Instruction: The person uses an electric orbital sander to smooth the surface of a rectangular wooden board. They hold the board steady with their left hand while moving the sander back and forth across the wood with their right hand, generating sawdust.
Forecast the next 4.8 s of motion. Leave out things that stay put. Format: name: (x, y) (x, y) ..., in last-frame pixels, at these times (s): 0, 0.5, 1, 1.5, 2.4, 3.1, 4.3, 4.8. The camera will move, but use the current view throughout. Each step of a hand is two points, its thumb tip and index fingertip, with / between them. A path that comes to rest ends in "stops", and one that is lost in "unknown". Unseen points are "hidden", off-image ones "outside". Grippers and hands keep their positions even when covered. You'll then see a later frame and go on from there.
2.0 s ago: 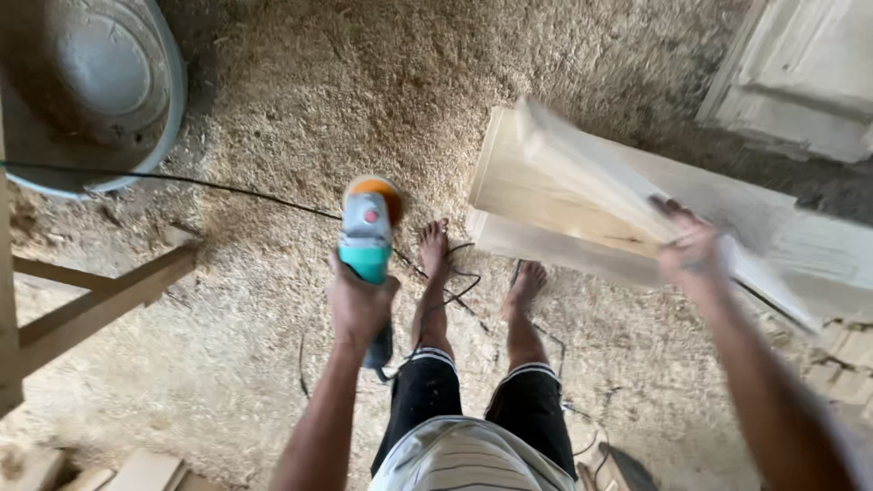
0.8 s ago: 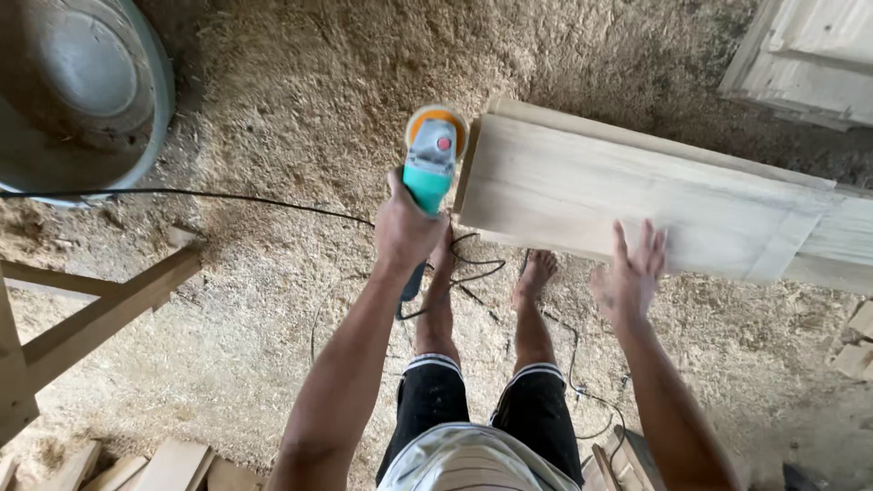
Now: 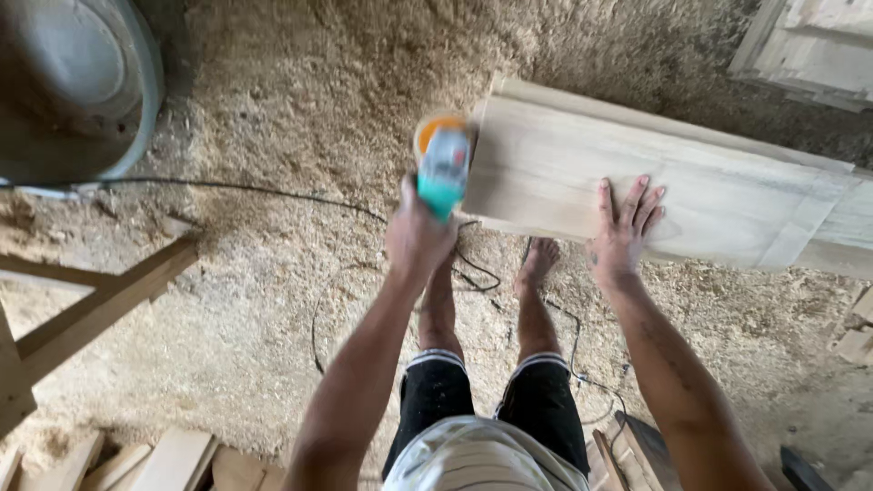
teal and grey electric sander with orange disc: (442, 183) (437, 213) (424, 245) (347, 271) (436, 212) (477, 79) (461, 198) (464, 190)
pale greyish wooden board: (652, 184) (653, 187) (659, 168) (710, 183) (691, 140) (685, 145) (689, 151) (682, 154)
left hand: (449, 213)/(409, 174) (453, 230)/(404, 203) (438, 266)/(398, 235) (370, 298)/(327, 269) (450, 236)/(411, 196) (473, 131)/(440, 79) (475, 219)/(424, 181) (478, 214)/(427, 171)
right hand: (584, 230)/(604, 181) (592, 232)/(602, 182) (601, 232)/(613, 173) (710, 193)/(695, 156) (682, 77)/(736, 58) (661, 101)/(709, 96) (659, 107)/(709, 100) (658, 109)/(703, 98)

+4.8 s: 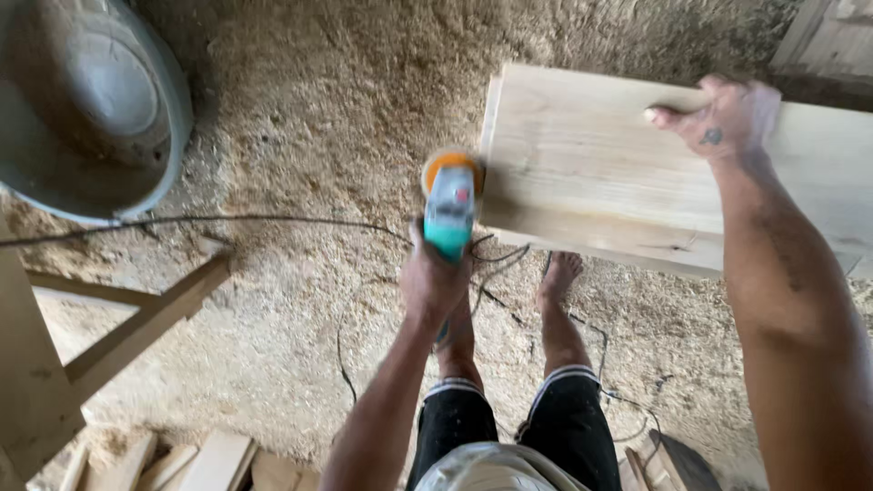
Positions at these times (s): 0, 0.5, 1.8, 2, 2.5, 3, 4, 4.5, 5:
teal and grey electric sander with orange disc: (449, 226) (449, 177) (417, 245) (457, 239) (488, 162) (480, 188) (360, 284) (348, 293) (438, 233)
pale greyish wooden board: (685, 169) (683, 163) (682, 209) (689, 213) (689, 214) (683, 213) (705, 190) (703, 175) (674, 211)
left hand: (464, 249)/(412, 210) (454, 215)/(417, 176) (437, 274)/(391, 241) (464, 267)/(429, 225) (486, 204)/(456, 159) (478, 228)/(442, 186) (388, 307)/(342, 287) (374, 315)/(339, 297) (448, 264)/(411, 224)
right hand: (656, 124)/(706, 110) (658, 117)/(713, 119) (620, 262)/(638, 233) (616, 263)/(632, 216) (612, 264)/(628, 219) (607, 263)/(626, 220) (720, 238)/(699, 178) (732, 222)/(713, 165) (628, 270)/(631, 220)

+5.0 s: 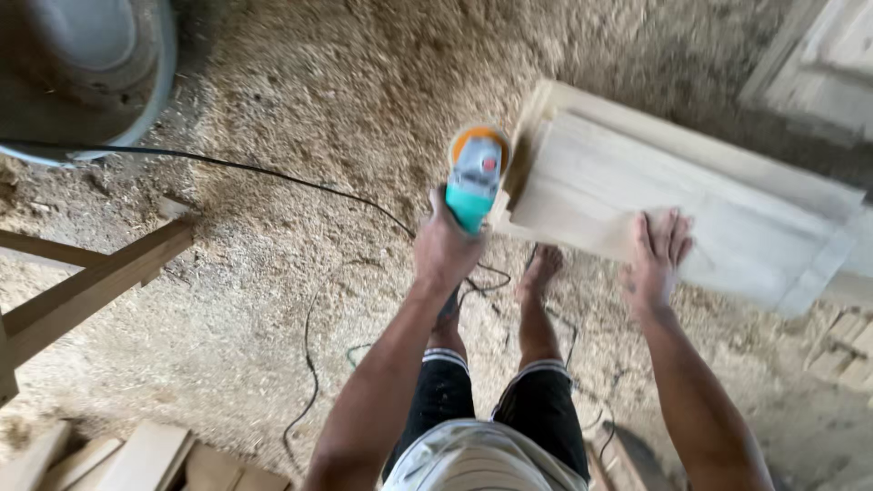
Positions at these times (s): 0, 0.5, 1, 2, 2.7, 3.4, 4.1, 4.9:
teal and grey electric sander with orange disc: (471, 195) (521, 153) (420, 253) (415, 230) (506, 125) (466, 247) (416, 200) (357, 225)
pale greyish wooden board: (675, 211) (676, 215) (692, 236) hidden hidden hidden (628, 121) (628, 121)
pale yellowish wooden board with curved grain: (603, 242) (603, 242) (603, 242) (603, 242) (676, 198) (676, 201) (677, 204) (693, 192)
left hand: (476, 228)/(442, 183) (512, 192)/(485, 140) (435, 281)/(392, 236) (436, 261)/(401, 229) (496, 171)/(469, 122) (480, 258)/(436, 223) (438, 236)/(398, 199) (386, 248)/(343, 229)
right hand: (624, 266)/(636, 216) (606, 262)/(626, 217) (638, 281)/(647, 230) (555, 300)/(572, 266) (625, 226)/(674, 150) (624, 224)/(671, 151) (622, 237)/(674, 156) (719, 204)/(726, 181)

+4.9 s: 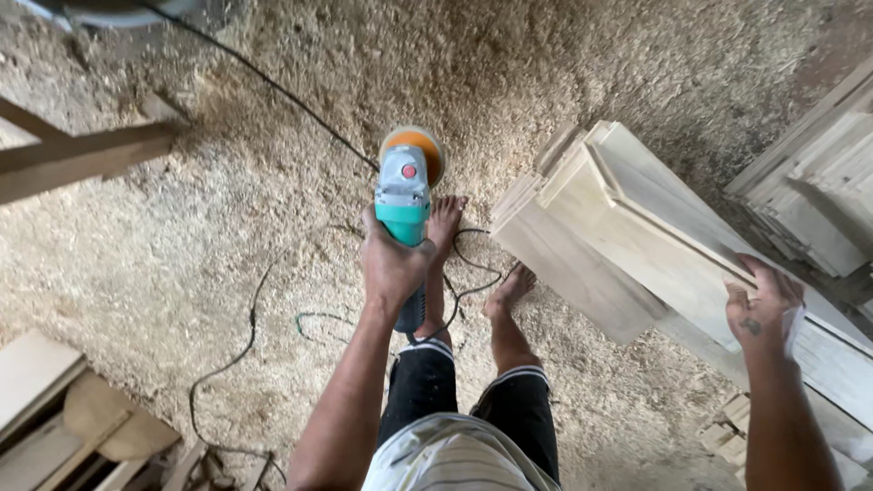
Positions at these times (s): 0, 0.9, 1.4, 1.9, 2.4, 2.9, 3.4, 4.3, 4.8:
teal and grey electric sander with orange disc: (402, 209) (510, 210) (576, 139) (536, 183) (555, 166) (554, 155) (581, 130) (439, 219) (518, 212)
pale yellowish wooden board with curved grain: (723, 266) (664, 251) (665, 255) (660, 257) (662, 257) (665, 254) (665, 246) (655, 269) (649, 263)
left hand: (427, 241)/(384, 208) (518, 243)/(490, 190) (560, 178)/(548, 120) (534, 209)/(512, 154) (548, 203)/(536, 143) (545, 197)/(526, 128) (564, 177)/(550, 116) (457, 253)/(418, 204) (517, 242)/(497, 192)
right hand: (728, 280)/(742, 262) (683, 200)/(708, 214) (676, 198)/(689, 218) (674, 201)/(687, 220) (681, 198)/(692, 215) (683, 194)/(695, 213) (682, 198)/(693, 217) (659, 290)/(669, 298) (602, 285)/(630, 253)

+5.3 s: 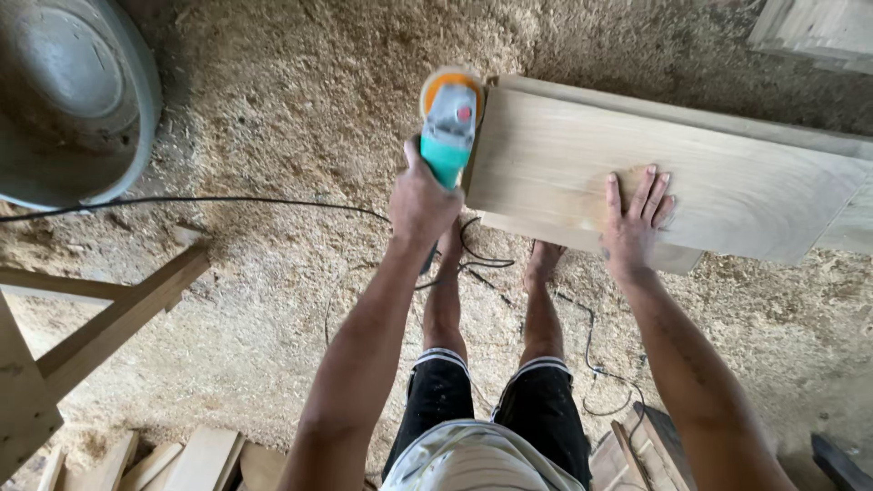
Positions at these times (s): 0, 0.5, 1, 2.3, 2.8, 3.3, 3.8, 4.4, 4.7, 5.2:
teal and grey electric sander with orange disc: (446, 147) (435, 234) (440, 207) (406, 246) (325, 276) (397, 239) (445, 181) (434, 257) (355, 279) (416, 231)
pale yellowish wooden board with curved grain: (657, 175) (653, 182) (662, 173) (660, 171) (706, 177) (653, 185) (663, 186) (664, 168) (652, 184) (649, 150)
left hand: (447, 192)/(412, 139) (448, 252)/(404, 214) (453, 225)/(405, 192) (417, 273)/(376, 234) (349, 300)/(314, 278) (415, 264)/(376, 234) (452, 217)/(418, 172) (441, 282)/(405, 246) (381, 304)/(338, 275) (424, 257)/(389, 217)
right hand: (615, 221)/(611, 177) (607, 221)/(608, 175) (614, 214)/(614, 171) (625, 217)/(622, 164) (738, 178)/(725, 134) (631, 249)/(624, 190) (598, 242)/(613, 193) (611, 237)/(613, 184) (670, 216)/(681, 157) (627, 113)/(682, 65)

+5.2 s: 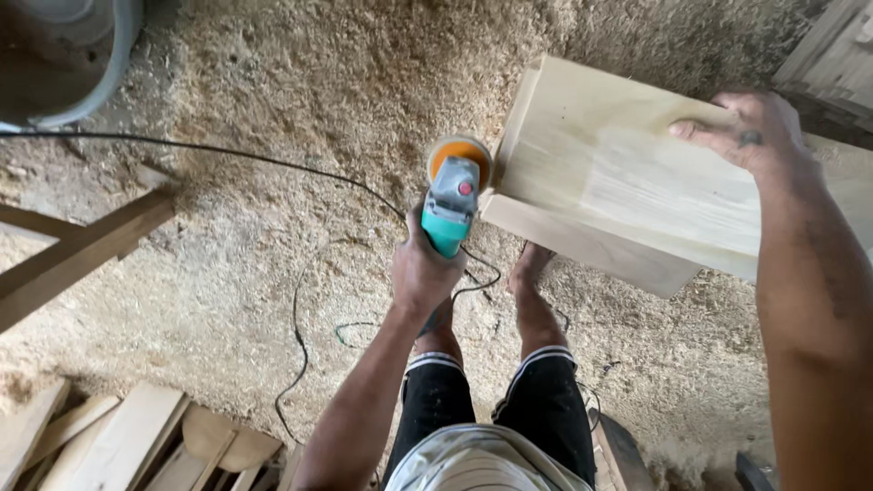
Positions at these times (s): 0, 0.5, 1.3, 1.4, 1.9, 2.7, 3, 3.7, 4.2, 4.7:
teal and grey electric sander with orange disc: (447, 220) (486, 126) (342, 223) (360, 217) (433, 198) (476, 186) (470, 217) (483, 148) (481, 162) (412, 262)
pale yellowish wooden board with curved grain: (682, 175) (686, 173) (797, 241) (772, 228) (673, 192) (701, 185) (687, 216) (669, 198) (674, 196) (692, 201)
left hand: (453, 249)/(420, 201) (491, 161)/(450, 116) (376, 261)/(332, 222) (393, 250)/(343, 216) (463, 220)/(418, 196) (482, 215)/(450, 172) (483, 240)/(446, 200) (484, 192)/(446, 138) (489, 195)/(448, 145) (435, 286)/(390, 248)
right hand: (673, 134)/(727, 97) (663, 134)/(708, 105) outside outside (697, 240)/(659, 243) (661, 143)/(695, 113) (620, 170)/(646, 142) (610, 240)/(627, 204) (612, 242)/(633, 201) (658, 265)/(674, 198)

